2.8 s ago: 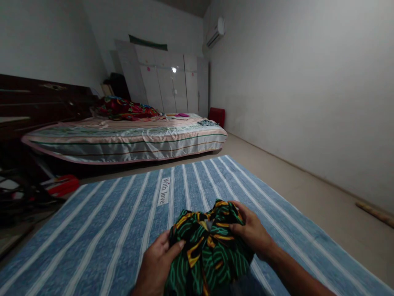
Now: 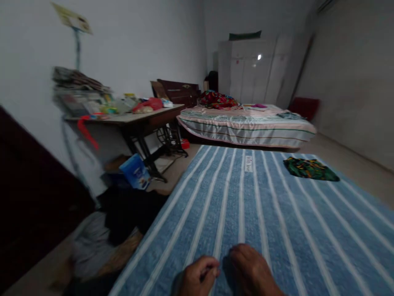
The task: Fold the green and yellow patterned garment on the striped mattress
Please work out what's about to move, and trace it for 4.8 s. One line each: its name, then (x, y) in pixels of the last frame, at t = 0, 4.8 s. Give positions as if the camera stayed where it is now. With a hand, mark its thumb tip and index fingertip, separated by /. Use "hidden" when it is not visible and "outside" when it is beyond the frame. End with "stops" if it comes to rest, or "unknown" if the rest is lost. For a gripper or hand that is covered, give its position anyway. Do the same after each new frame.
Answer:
black buttoned garment: (130, 211) (250, 257)
left hand: (214, 271)/(219, 269) (204, 278)/(210, 272)
right hand: (235, 263)/(230, 264) outside/(283, 294)

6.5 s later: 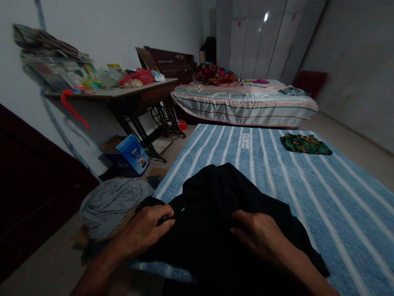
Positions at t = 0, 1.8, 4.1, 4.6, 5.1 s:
black buttoned garment: (225, 224) (236, 234) (230, 233) (237, 240) (237, 236)
left hand: (173, 220)/(170, 224) (169, 238)/(166, 240) unknown
right hand: (236, 233)/(234, 229) (310, 216)/(312, 207) (251, 240)/(246, 234) (252, 253)/(248, 241) (229, 284)/(225, 256)

